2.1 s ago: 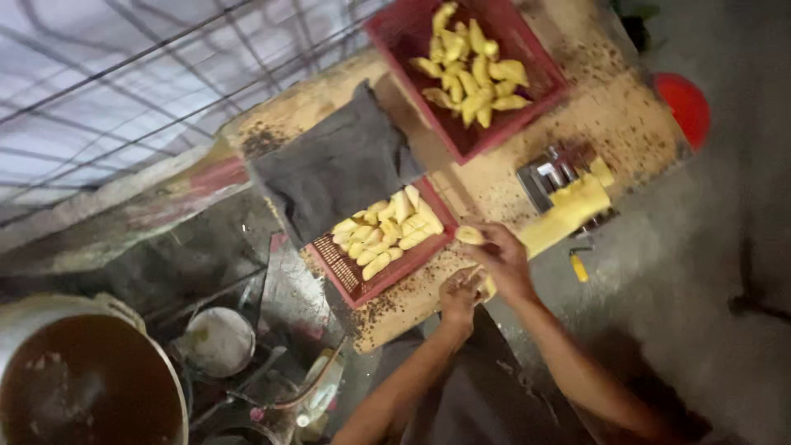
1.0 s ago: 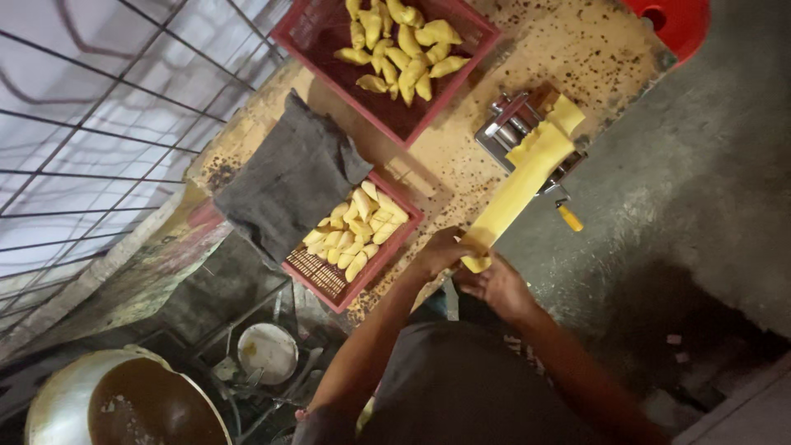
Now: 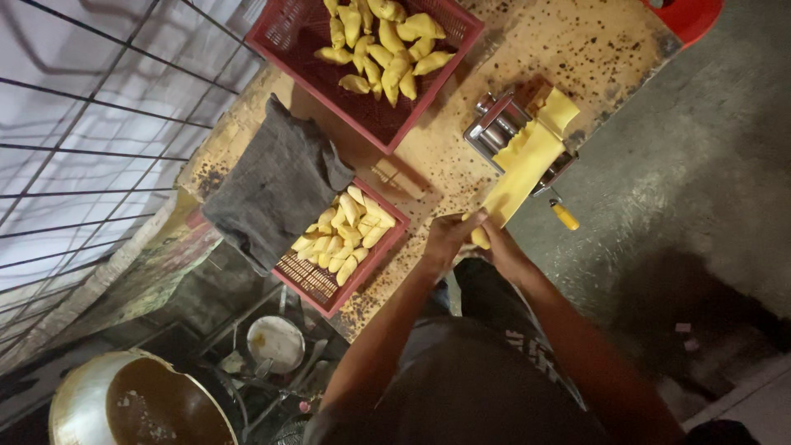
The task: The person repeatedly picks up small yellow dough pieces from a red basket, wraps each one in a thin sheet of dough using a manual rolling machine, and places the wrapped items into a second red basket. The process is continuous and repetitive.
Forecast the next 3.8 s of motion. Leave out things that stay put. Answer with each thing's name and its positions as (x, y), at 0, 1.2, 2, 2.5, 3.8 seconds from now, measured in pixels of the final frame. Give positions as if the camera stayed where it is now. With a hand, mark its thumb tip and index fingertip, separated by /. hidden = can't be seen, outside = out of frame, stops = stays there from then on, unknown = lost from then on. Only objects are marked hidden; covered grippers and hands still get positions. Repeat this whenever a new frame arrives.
long thin yellow dough sheet: (523, 173) (531, 193) (467, 223) (496, 201) (516, 180)
small pale yellow piece: hidden hidden (344, 252) (434, 274) (464, 260)
left hand: (479, 212)/(481, 225) (505, 268)/(506, 243) (421, 283)/(424, 278) (418, 280)/(437, 285) (461, 246)/(466, 257)
right hand: (487, 216)/(471, 231) (449, 308)/(449, 311) (349, 262)/(346, 246) (435, 293)/(436, 279) (471, 244)/(464, 247)

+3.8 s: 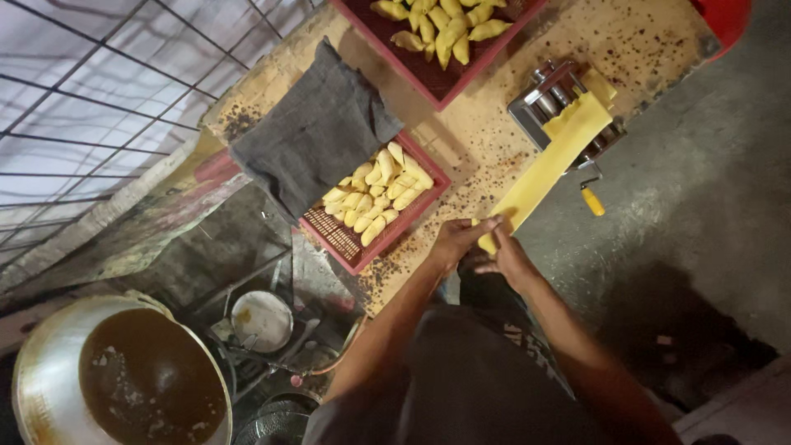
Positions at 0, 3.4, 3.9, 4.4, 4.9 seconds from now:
long thin yellow dough sheet: (552, 164) (524, 244) (539, 190) (524, 184) (544, 194)
small pale yellow piece: hidden hidden (482, 254) (465, 245) (487, 259)
left hand: (491, 223)/(490, 238) (466, 265)/(475, 261) (455, 249)/(468, 245) (464, 258)/(459, 238) (495, 244)/(484, 251)

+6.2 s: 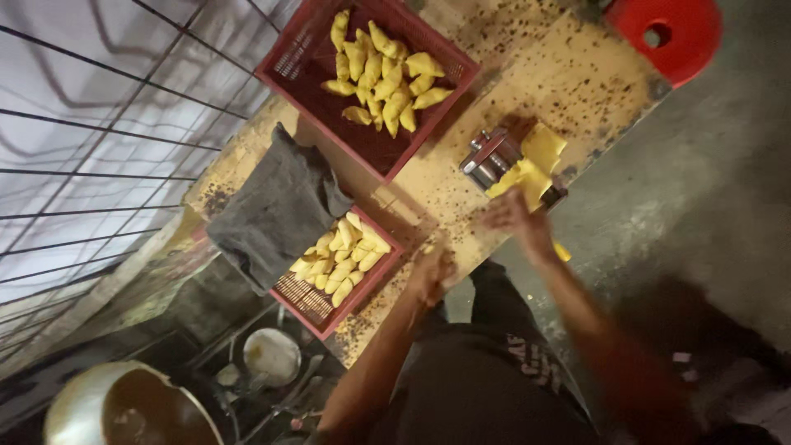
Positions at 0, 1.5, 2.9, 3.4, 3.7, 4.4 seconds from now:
long thin yellow dough sheet: (534, 171) (498, 236) (474, 233) (521, 220) (517, 229) (531, 207)
small pale yellow piece: hidden (341, 288) (451, 282) (470, 290) (473, 289) (493, 259)
left hand: (440, 235)/(450, 251) (461, 295)/(463, 286) (431, 287)/(439, 284) (458, 290)/(457, 261) (477, 275)/(477, 280) (500, 239)/(498, 248)
right hand: (517, 190)/(499, 202) (341, 291)/(333, 282) (450, 294)/(453, 273) (472, 287)/(472, 279) (485, 278)/(479, 272) (504, 235)/(487, 240)

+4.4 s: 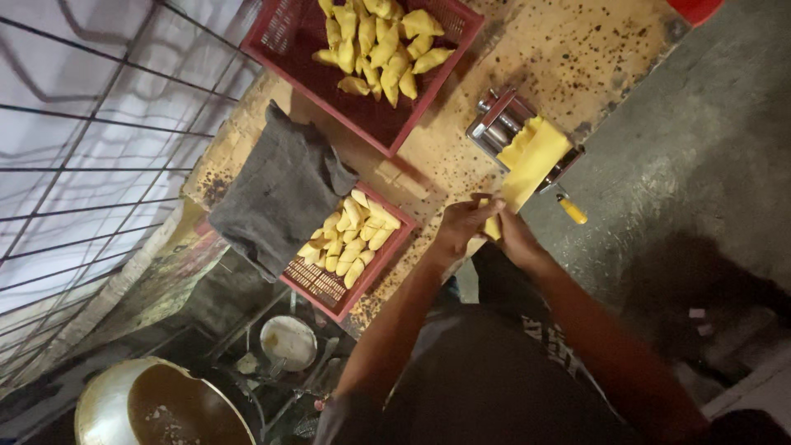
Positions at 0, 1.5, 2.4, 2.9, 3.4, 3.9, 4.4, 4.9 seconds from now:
long thin yellow dough sheet: (529, 167) (504, 165) (472, 224) (479, 222) (493, 185) (508, 178) stops
small pale yellow piece: hidden (373, 218) hidden hidden (466, 233) (459, 236) (470, 261) (473, 252)
left hand: (497, 202)/(496, 212) (475, 227)/(478, 220) (457, 253)/(459, 246) (465, 250)/(467, 244) (447, 245)/(452, 241) (451, 248)/(461, 235) (468, 251)/(465, 220) (478, 243)/(474, 238)
right hand: (502, 199)/(484, 206) (480, 202)/(479, 194) (380, 233)/(376, 233) (375, 234)/(372, 231) (464, 242)/(459, 221) (460, 247)/(460, 237) (481, 253)/(469, 253) (485, 251)/(480, 250)

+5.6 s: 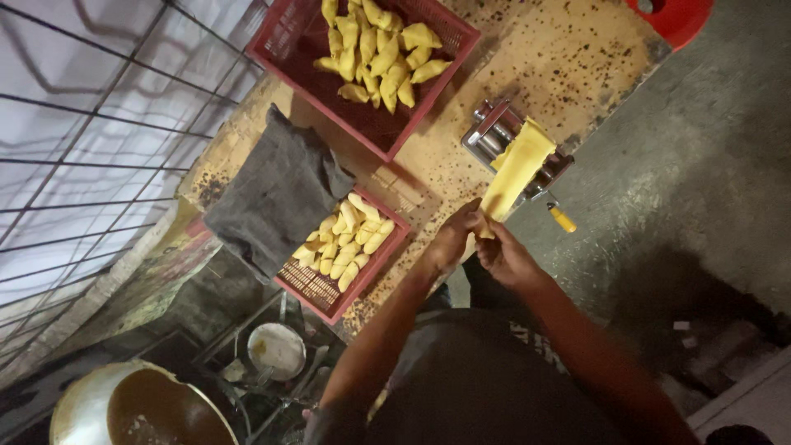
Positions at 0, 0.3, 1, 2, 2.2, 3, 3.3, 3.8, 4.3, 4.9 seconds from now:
long thin yellow dough sheet: (517, 171) (517, 158) (560, 73) (516, 165) (497, 180) (473, 200) (475, 204) (460, 206) (478, 184) (490, 184)
small pale yellow piece: (483, 229) (483, 218) (322, 75) hidden hidden hidden hidden hidden hidden hidden
small pale yellow piece: hidden hidden hidden hidden hidden (325, 240) (313, 243) (421, 248) (422, 265) (440, 273)
left hand: (477, 212)/(487, 220) (487, 192)/(487, 203) (301, 117)/(329, 92) (506, 196)/(512, 184) (472, 231)/(481, 223) (434, 268)/(435, 261) (439, 276)/(440, 266) (413, 275)/(417, 274) (414, 269)/(429, 267) (443, 259)/(443, 257)
right hand: (492, 218)/(476, 228) (490, 193)/(478, 195) outside (530, 130)/(535, 125) (547, 121)/(542, 127) (329, 248)/(321, 231) (316, 249)/(306, 237) (415, 255)/(414, 239) (429, 275)/(429, 262) (452, 267)/(448, 267)

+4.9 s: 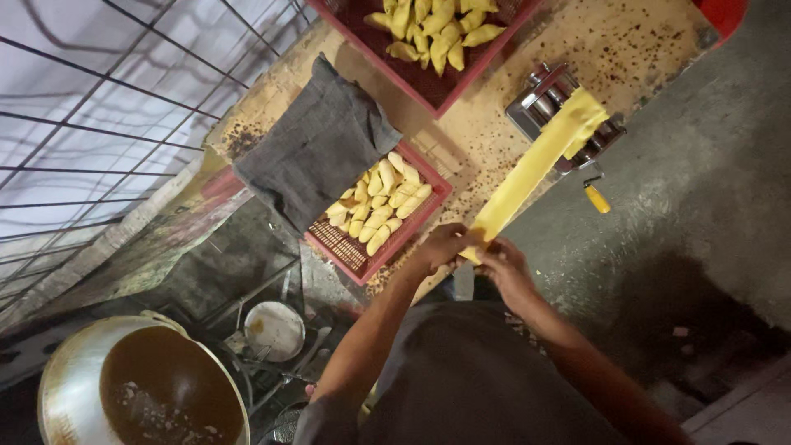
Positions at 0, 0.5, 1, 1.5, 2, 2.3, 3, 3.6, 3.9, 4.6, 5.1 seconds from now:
long thin yellow dough sheet: (534, 167) (541, 166) (539, 156) (576, 145) (495, 214) (459, 234) (447, 208) (495, 234) (499, 247) (513, 238) (509, 242)
small pale yellow piece: (471, 255) (482, 244) (478, 234) (440, 195) hidden hidden hidden hidden hidden hidden hidden
small pale yellow piece: hidden hidden hidden hidden hidden hidden (394, 303) (453, 373) (459, 387) (464, 362) (436, 314)
left hand: (476, 240)/(472, 240) (481, 223)/(487, 246) (490, 208)/(480, 229) (453, 183)/(468, 186) (457, 294)/(450, 277) (397, 305)/(395, 303) (385, 303)/(395, 299) (443, 362)/(446, 345) (456, 372)/(461, 383) (460, 348)/(465, 354) (450, 306)/(450, 313)
right hand: (485, 248)/(479, 250) (490, 236)/(482, 238) (485, 206)/(480, 215) (623, 132)/(599, 144) (387, 254)/(384, 241) (359, 215)/(347, 205) (399, 311)/(400, 295) (457, 359)/(446, 362) (462, 377)/(457, 371) (466, 340)/(462, 347) (472, 334)/(468, 345)

